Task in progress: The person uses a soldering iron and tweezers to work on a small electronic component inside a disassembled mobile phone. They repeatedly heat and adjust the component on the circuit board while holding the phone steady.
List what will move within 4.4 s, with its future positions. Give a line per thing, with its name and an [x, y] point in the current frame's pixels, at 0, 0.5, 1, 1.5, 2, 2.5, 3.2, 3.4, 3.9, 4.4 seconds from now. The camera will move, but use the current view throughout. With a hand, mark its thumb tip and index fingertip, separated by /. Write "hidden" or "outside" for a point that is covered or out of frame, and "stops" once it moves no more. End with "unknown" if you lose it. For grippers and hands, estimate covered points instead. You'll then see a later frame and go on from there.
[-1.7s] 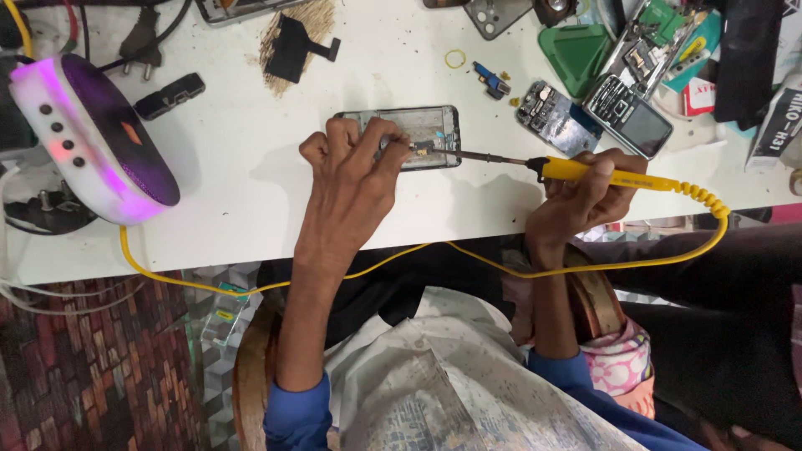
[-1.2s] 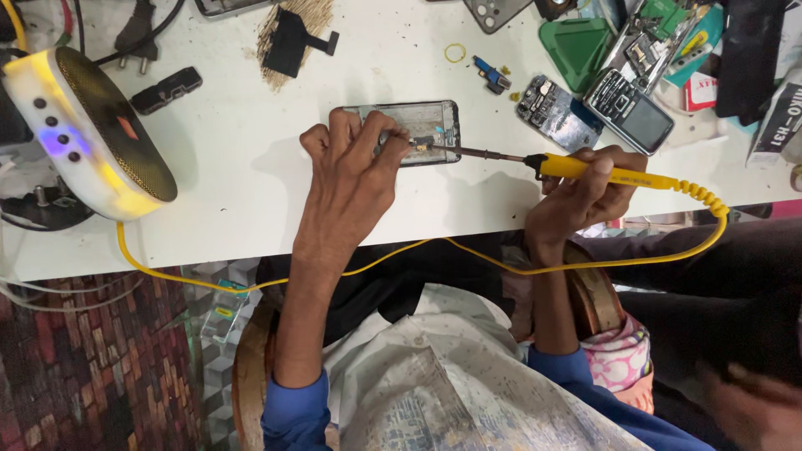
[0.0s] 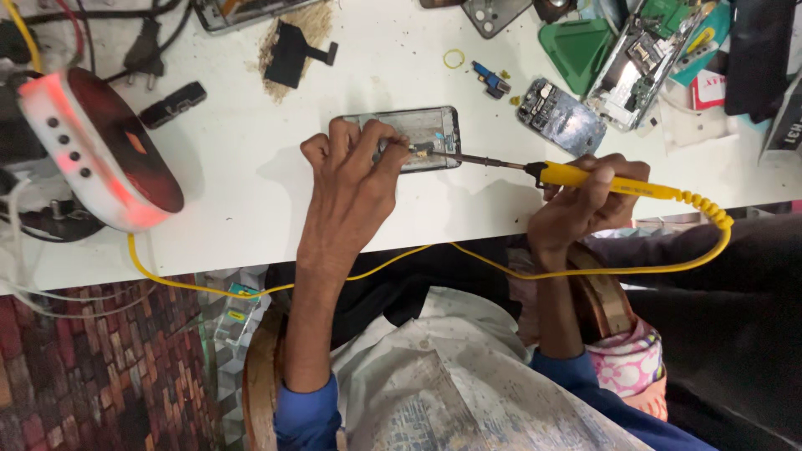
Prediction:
yellow soldering iron: [566, 177] [590, 173] [617, 193] [759, 259] [709, 218] [648, 177] [659, 175] [661, 174] [654, 177] [621, 171]
black and green precision screwdriver: hidden hidden hidden hidden [539, 1] [410, 69] [422, 51] [431, 33] [404, 74] [356, 143]
small phone component with flex cable: [421, 149] [444, 143] stops
left hand: [394, 162]/[403, 157] [387, 158]/[380, 133] [426, 160]/[424, 143] outside [527, 27]/outside [461, 78]/[509, 8] [443, 72]/[466, 62] [427, 52]/[471, 33] [422, 87]/[428, 55] [365, 143]/[365, 121]
right hand: [611, 170]/[603, 169] [632, 184]/[619, 177] [636, 235]/[649, 221] [785, 311]/[779, 270] [721, 246]/[711, 220] [671, 208]/[673, 185] [682, 200]/[679, 180] [685, 202]/[680, 184] [689, 201]/[668, 183] [669, 188]/[645, 172]

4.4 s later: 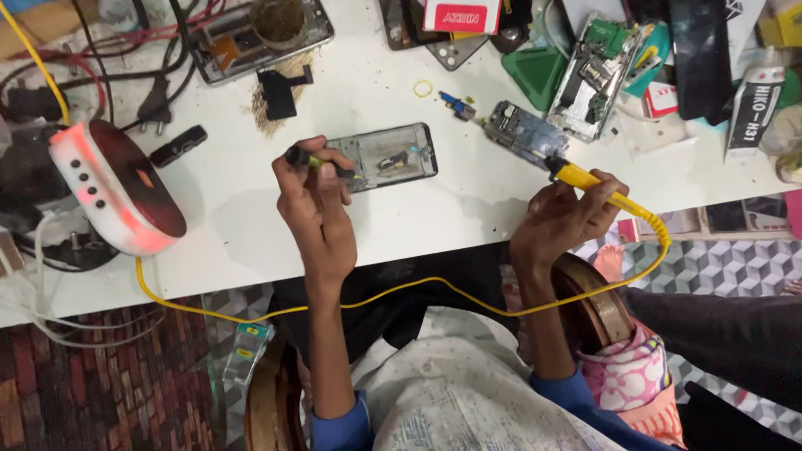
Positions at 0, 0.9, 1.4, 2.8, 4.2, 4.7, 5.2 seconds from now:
yellow soldering iron: [576, 177] [575, 174] [565, 173] [558, 176] [522, 173] stops
black and green precision screwdriver: [318, 163] [291, 175] [337, 145] [349, 171] [326, 154] [333, 165] [333, 162]
small phone component with flex cable: [392, 160] [392, 160] [392, 160] [389, 170] [362, 186] stops
left hand: [325, 162]/[326, 144] [302, 173]/[296, 140] [344, 141]/[358, 127] [349, 166]/[362, 166] [317, 154]/[345, 153] [333, 161]/[356, 163] [329, 161]/[355, 161]
right hand: [619, 187]/[599, 176] [614, 182]/[590, 173] [608, 174]/[584, 169] [602, 173]/[578, 172] [561, 168]/[544, 167] stops

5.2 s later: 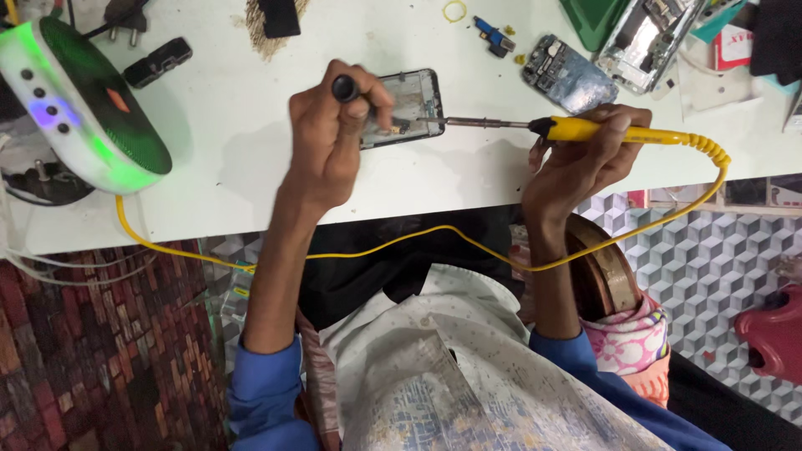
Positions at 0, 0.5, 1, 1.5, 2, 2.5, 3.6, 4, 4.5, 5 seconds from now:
black and green precision screwdriver: [361, 103] [370, 104] [355, 97] [368, 67] [371, 85] [371, 88] [376, 95] [369, 91] stops
small phone component with flex cable: [393, 128] [393, 124] [394, 118] [397, 110] [408, 115] [407, 116] [410, 113] [405, 112] stops
left hand: [358, 101]/[385, 103] [373, 102]/[393, 114] [356, 96]/[384, 100] [370, 61]/[395, 69] [375, 81]/[394, 88] [372, 77]/[391, 90] [383, 80]/[393, 91] [374, 82]/[390, 87] [366, 83]/[387, 91] [377, 83]/[385, 93]

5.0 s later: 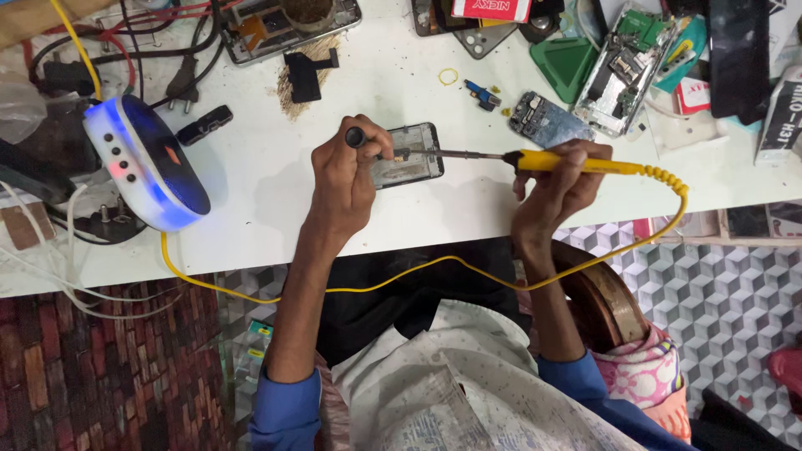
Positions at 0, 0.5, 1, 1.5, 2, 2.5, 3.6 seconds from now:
yellow soldering iron: [539, 160] [529, 163] [527, 166] [525, 164] [527, 167] [526, 169] [493, 152]
right hand: [581, 154]/[567, 153] [568, 157]/[555, 156] [566, 160]/[555, 158] [565, 159]/[554, 159] [568, 162]/[556, 159] [564, 160]/[553, 160] [510, 135]/[516, 144]

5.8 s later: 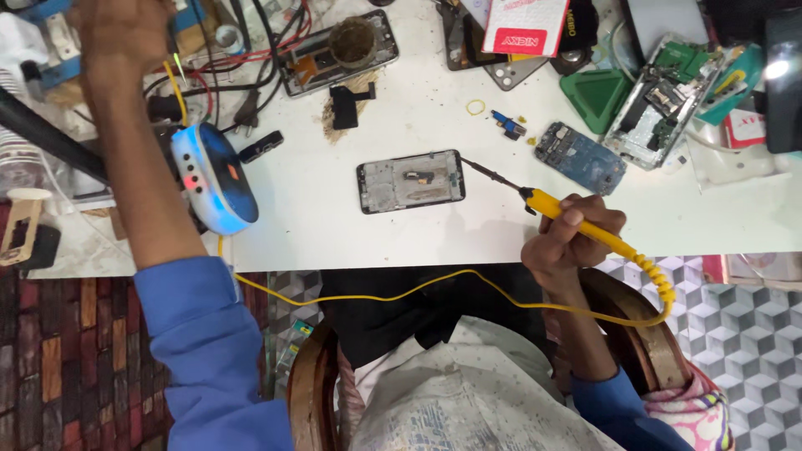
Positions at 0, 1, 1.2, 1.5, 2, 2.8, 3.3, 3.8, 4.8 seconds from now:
yellow soldering iron: [546, 204] [567, 170] [573, 124] [509, 30] [428, 46] [411, 70] [413, 60] [546, 37] [539, 100]
black and green precision screwdriver: hidden [265, 192] [346, 256] [342, 209] [331, 194] [333, 197] [330, 194] [367, 201] hidden
right hand: [572, 210]/[579, 212] [585, 187]/[592, 175] [591, 145]/[599, 125] [529, 55]/[537, 33] [445, 65]/[438, 47] [438, 82]/[425, 76] [441, 75]/[428, 63] [583, 56]/[546, 44] [580, 121]/[557, 99]

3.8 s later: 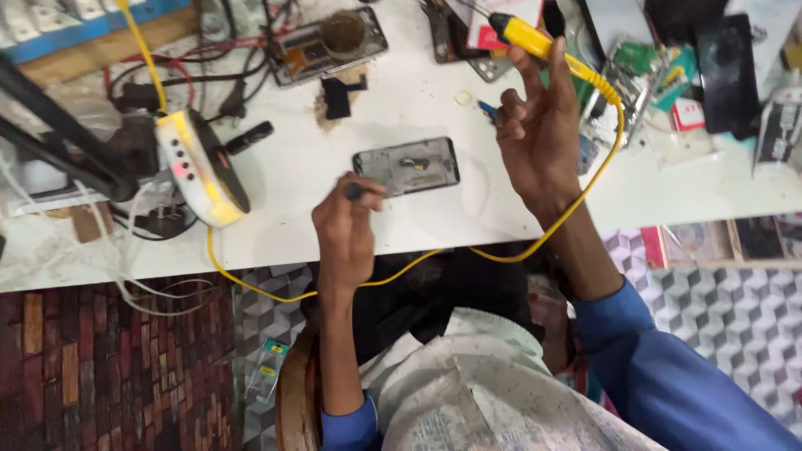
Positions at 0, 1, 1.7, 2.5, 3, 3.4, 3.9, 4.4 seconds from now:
yellow soldering iron: [526, 38] [521, 96] [580, 167] [570, 180] [562, 183] stops
black and green precision screwdriver: [363, 192] hidden [374, 186] [352, 196] [345, 190] [374, 170] [372, 166] [369, 165]
small phone component with flex cable: [415, 163] [415, 163] [415, 163] [415, 163] [415, 163] [415, 163] [415, 177] [415, 180]
left hand: [363, 190]/[375, 190] [474, 264]/[531, 238] [371, 185]/[362, 149] [348, 195]/[339, 164] [345, 189]/[335, 153] [373, 170]/[376, 136] [370, 162]/[372, 132] [370, 164]/[374, 138]
right hand: [561, 54]/[525, 44] [559, 113]/[536, 95] [617, 172]/[587, 159] [609, 174]/[581, 178] [600, 174]/[575, 180] stops

